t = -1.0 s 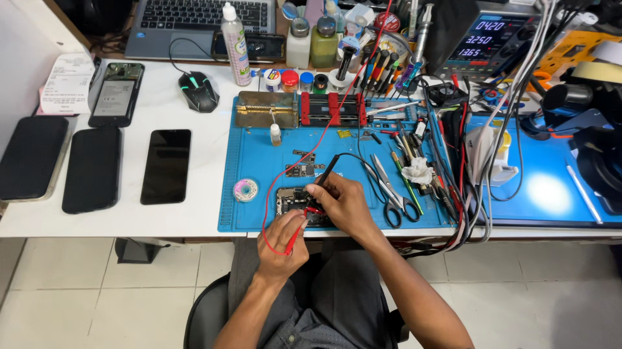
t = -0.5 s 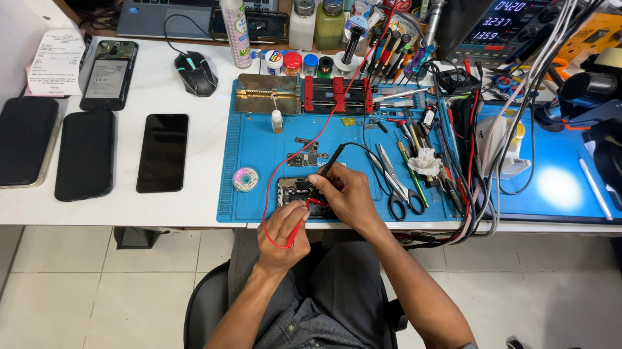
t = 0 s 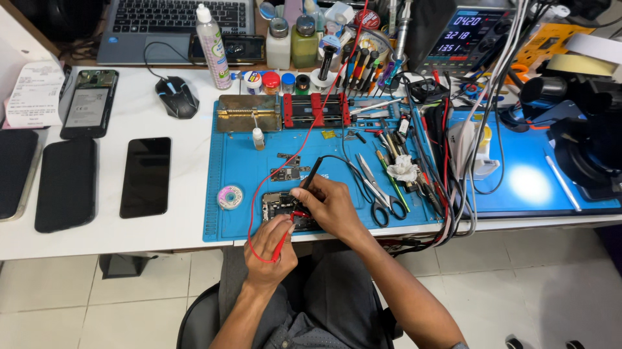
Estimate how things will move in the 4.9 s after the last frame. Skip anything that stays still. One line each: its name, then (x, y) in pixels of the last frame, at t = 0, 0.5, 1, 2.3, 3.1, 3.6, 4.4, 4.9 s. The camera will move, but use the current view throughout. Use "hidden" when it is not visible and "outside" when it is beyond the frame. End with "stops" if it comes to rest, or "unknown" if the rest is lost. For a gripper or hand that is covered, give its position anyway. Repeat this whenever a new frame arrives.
red test probe: (281, 245) (280, 241) (280, 230) (282, 218) stops

